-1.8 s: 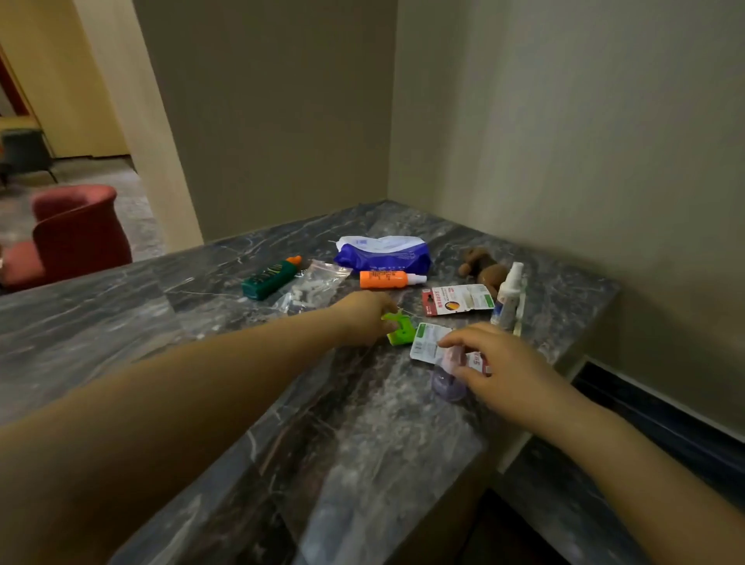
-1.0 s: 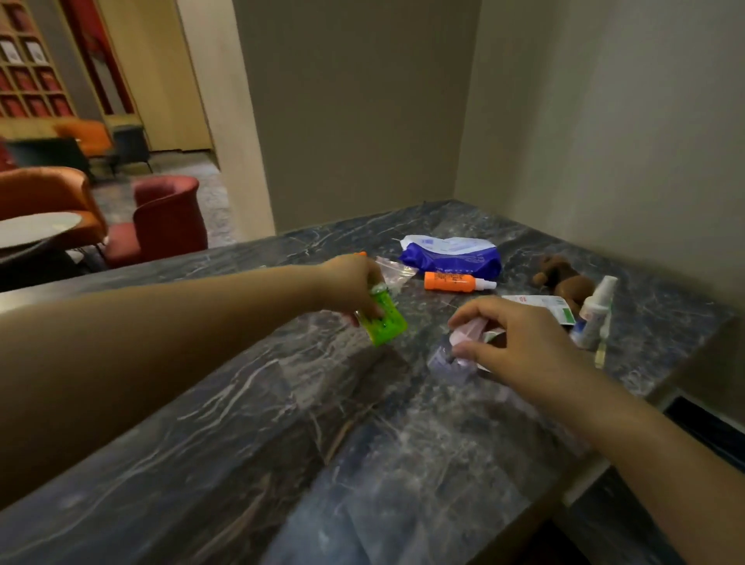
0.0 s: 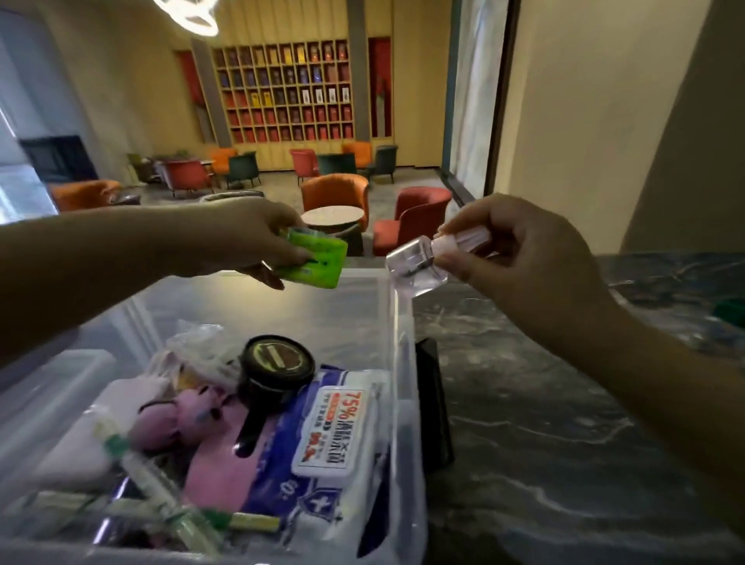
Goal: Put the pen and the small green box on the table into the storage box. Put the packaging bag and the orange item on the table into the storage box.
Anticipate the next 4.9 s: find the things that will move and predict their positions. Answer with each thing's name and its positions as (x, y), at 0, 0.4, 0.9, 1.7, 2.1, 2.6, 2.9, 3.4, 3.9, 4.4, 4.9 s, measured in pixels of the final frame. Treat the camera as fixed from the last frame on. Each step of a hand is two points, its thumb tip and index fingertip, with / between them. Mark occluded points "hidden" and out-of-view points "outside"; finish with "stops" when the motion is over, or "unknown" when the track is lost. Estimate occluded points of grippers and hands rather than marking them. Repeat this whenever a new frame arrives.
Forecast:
small bright green box: (312, 259) (279, 337) (263, 348) (241, 428) stops
small clear bottle with pink cap: (433, 257) (286, 365) (217, 467) stops
clear plastic bag of small parts: outside outside outside outside outside outside outside outside (615, 280) (237, 287) (157, 466)
white and red card package: outside outside outside outside outside outside outside outside outside (403, 337) (224, 380)
left hand: (304, 261)/(315, 248) (275, 324)/(282, 314) (257, 343)/(278, 331) (531, 262)/(533, 250) outside outside outside outside (677, 262)/(665, 250) (252, 262)/(236, 275) (110, 448)/(157, 436)
right hand: (433, 254)/(440, 225) (291, 364)/(281, 340) (251, 417)/(224, 392) (690, 374)/(666, 353) outside outside outside outside outside (375, 249)/(362, 244) (254, 304)/(233, 299)

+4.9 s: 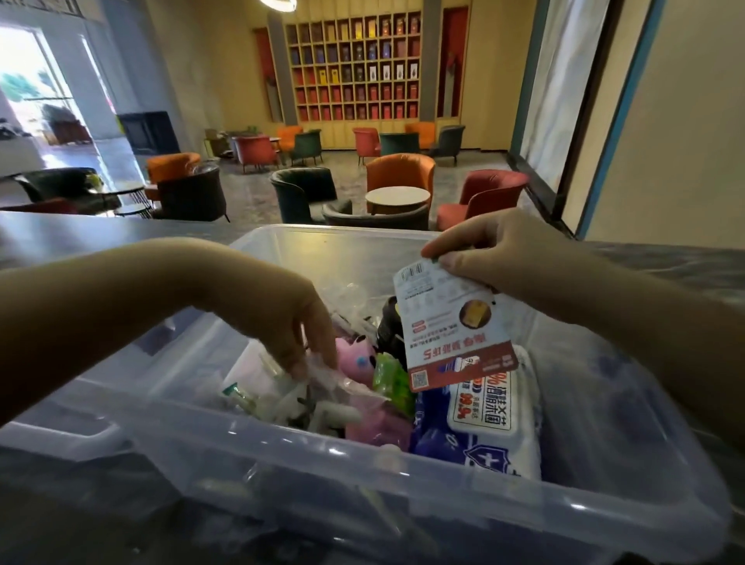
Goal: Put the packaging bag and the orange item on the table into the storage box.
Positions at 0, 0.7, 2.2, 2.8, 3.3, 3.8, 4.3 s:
white and red card package: (454, 323) (311, 306) hidden hidden hidden hidden (320, 331)
dark green bottle with orange cap: outside outside outside outside outside (638, 209) (272, 304)
orange spray bottle: outside outside outside outside outside outside (448, 252)
left hand: (302, 377)/(339, 373) (316, 273)/(328, 267) outside outside outside (658, 228)/(597, 212) (303, 289)/(277, 298)
right hand: (438, 258)/(418, 252) (545, 284)/(500, 255) outside outside outside outside/(744, 207) (430, 273)/(420, 220)

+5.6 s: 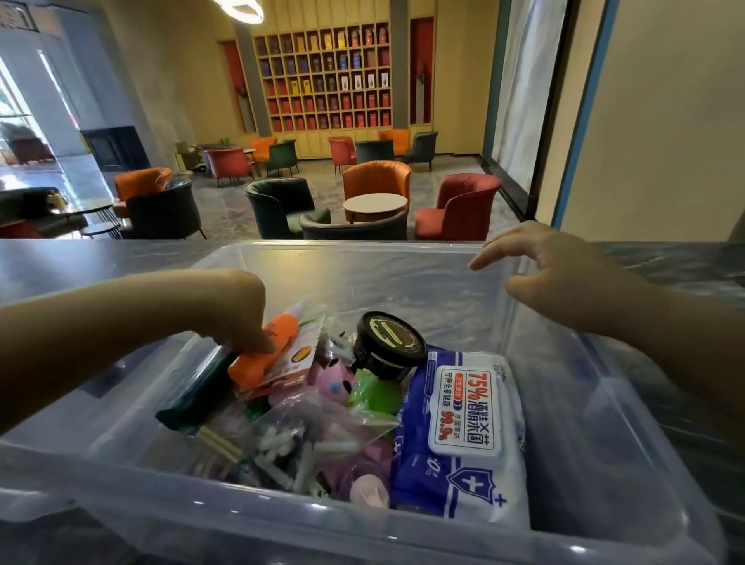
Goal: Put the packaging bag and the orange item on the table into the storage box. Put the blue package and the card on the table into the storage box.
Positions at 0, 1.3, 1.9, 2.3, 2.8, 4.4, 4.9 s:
orange spray bottle: (265, 350) hidden hidden hidden hidden (326, 327) (326, 327)
blue and white soft wipes package: outside outside outside outside outside (413, 331) (461, 387)
left hand: (276, 342)/(240, 341) outside outside outside outside (405, 313)/(400, 310) (425, 353)/(411, 349)
right hand: (500, 282)/(462, 267) outside outside outside outside (502, 302)/(488, 247) (521, 284)/(495, 253)

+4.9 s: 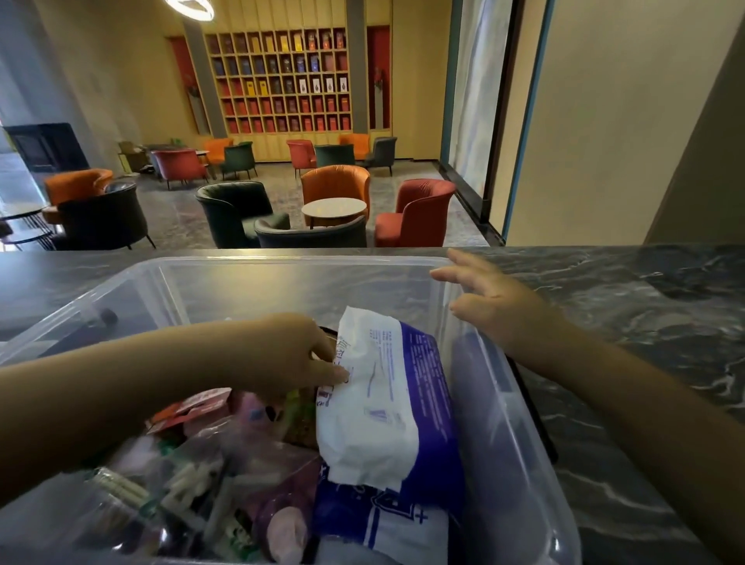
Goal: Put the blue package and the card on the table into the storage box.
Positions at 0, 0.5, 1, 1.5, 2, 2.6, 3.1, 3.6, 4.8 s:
white and red card package: outside outside outside outside outside outside outside (659, 256) (203, 476)
white spray bottle: outside outside outside outside outside outside outside outside (375, 312)
left hand: (352, 369)/(341, 364) (406, 444)/(420, 347) (524, 238)/(521, 215) outside outside outside outside (601, 224)/(592, 239) (363, 291)/(365, 292)
right hand: (442, 296)/(420, 265) (444, 290)/(421, 259) (671, 327)/(658, 296) outside outside outside outside (744, 273)/outside (363, 339)/(344, 289)

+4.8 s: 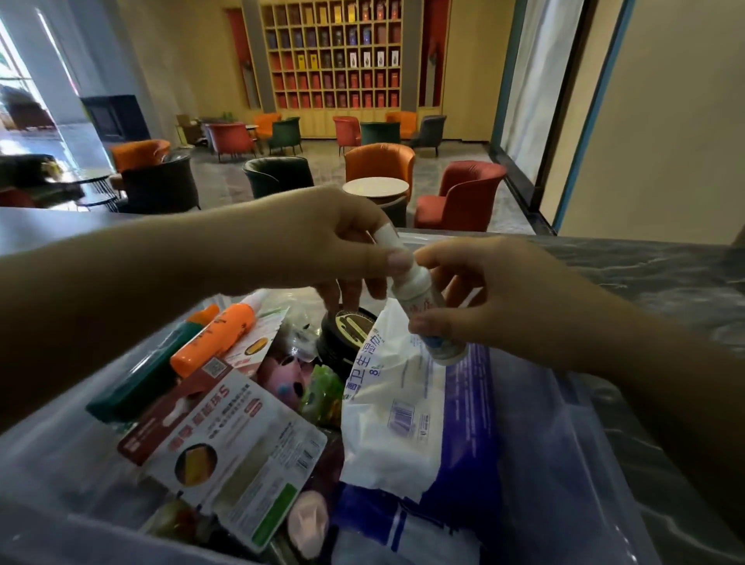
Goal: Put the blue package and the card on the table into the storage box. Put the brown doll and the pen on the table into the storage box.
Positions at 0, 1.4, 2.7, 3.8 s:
white spray bottle: (419, 294) (315, 362) stops
left hand: (409, 268)/(409, 271) (724, 241)/(697, 231) outside outside
right hand: (403, 323)/(385, 266) outside outside outside

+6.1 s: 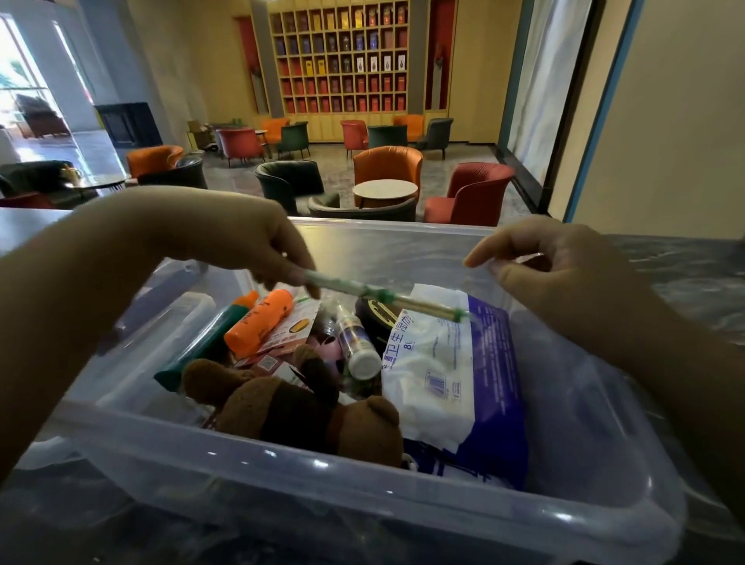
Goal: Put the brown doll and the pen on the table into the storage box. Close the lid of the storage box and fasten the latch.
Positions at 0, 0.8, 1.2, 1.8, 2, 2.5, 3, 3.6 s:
pen-like chopsticks in green and clear wrapper: (378, 296) (311, 379) (311, 379) (311, 379) hidden hidden hidden hidden
left hand: (301, 298)/(311, 304) (342, 272)/(357, 215) (340, 274)/(352, 215) (126, 299)/(142, 248) outside/(21, 254) outside outside outside
right hand: (484, 261)/(462, 259) (525, 286)/(481, 248) (517, 289)/(478, 248) (299, 321)/(305, 252) (65, 326)/(115, 248) outside (85, 374)/(132, 334) (115, 362)/(148, 327)

